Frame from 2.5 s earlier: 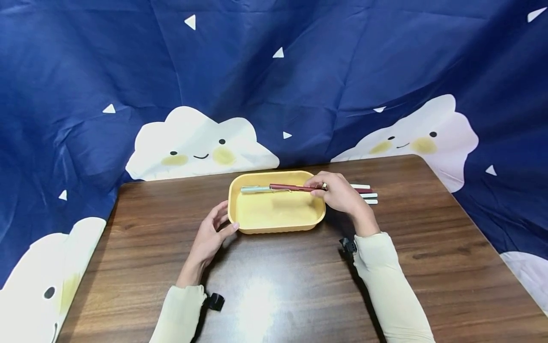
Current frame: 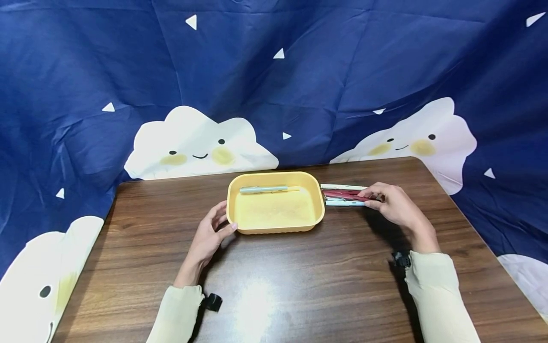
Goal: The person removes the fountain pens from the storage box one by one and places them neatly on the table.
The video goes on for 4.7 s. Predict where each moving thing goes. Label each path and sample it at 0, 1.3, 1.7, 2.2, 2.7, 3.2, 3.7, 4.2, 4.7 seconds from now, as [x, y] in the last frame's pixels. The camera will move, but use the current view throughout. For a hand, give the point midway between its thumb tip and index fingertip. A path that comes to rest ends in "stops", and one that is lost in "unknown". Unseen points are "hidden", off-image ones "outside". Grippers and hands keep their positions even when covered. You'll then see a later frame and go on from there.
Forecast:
dark red fountain pen: [351, 196] [351, 206] stops
right hand: [368, 201] [368, 209] [367, 209] [368, 208] [368, 209] [368, 208] [366, 199] [361, 192] [354, 185]

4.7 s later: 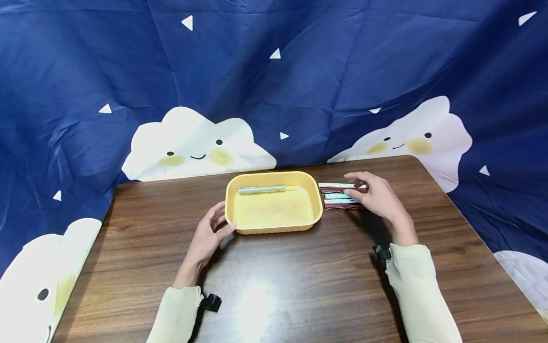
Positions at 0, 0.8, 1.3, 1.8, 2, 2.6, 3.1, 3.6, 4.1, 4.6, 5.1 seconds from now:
light blue fountain pen: [262, 190] [262, 190] [262, 190] [262, 190] [262, 190] [262, 190] [262, 190] [262, 190] [262, 190] [262, 190] [260, 202]
right hand: [352, 184] [336, 180] [321, 180] [311, 180] [307, 181] [294, 182] [281, 182] [273, 185] [271, 188] [269, 191] [270, 195]

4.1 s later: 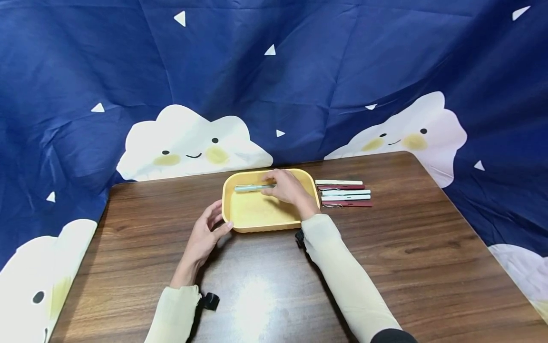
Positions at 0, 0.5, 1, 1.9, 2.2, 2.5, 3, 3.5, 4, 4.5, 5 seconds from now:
light blue fountain pen: [259, 188] [259, 188] [257, 200] [258, 201] [258, 199] [259, 196] [266, 194] [279, 191] [288, 190] [305, 189] [320, 189]
right hand: [267, 186] [266, 189] [267, 193] [267, 202] [267, 200] [268, 196] [275, 195] [290, 190] [299, 191] [316, 190] [330, 190]

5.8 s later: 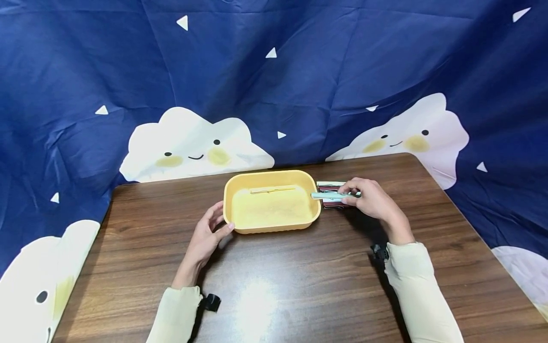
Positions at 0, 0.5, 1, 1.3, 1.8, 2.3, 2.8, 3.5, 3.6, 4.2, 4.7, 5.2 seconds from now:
light blue fountain pen: [337, 195] [347, 200] [347, 206] stops
right hand: [348, 197] [356, 201] [356, 207] [356, 209] [353, 209] [353, 209] [353, 208] [355, 204] [354, 201] [347, 190] [338, 184] [326, 181]

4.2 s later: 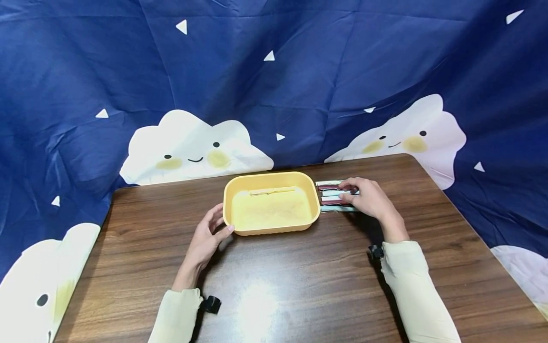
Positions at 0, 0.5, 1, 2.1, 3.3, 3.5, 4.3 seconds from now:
right hand: [346, 191] [337, 185] [325, 182] [306, 183] [282, 186] [279, 185] [275, 190]

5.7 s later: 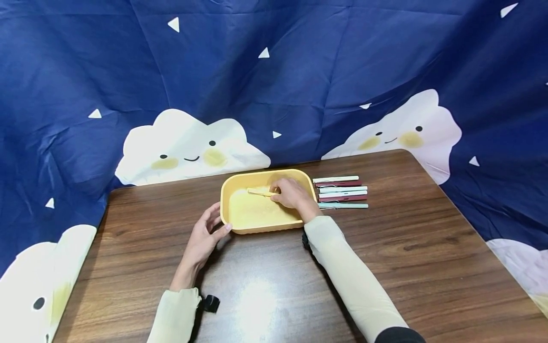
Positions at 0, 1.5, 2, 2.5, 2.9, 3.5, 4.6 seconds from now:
yellow fountain pen: [271, 194] [271, 193] [274, 193] [273, 188] [280, 186] [302, 185] [317, 192]
right hand: [277, 196] [278, 192] [280, 191] [282, 186] [289, 186] [311, 186] [327, 194]

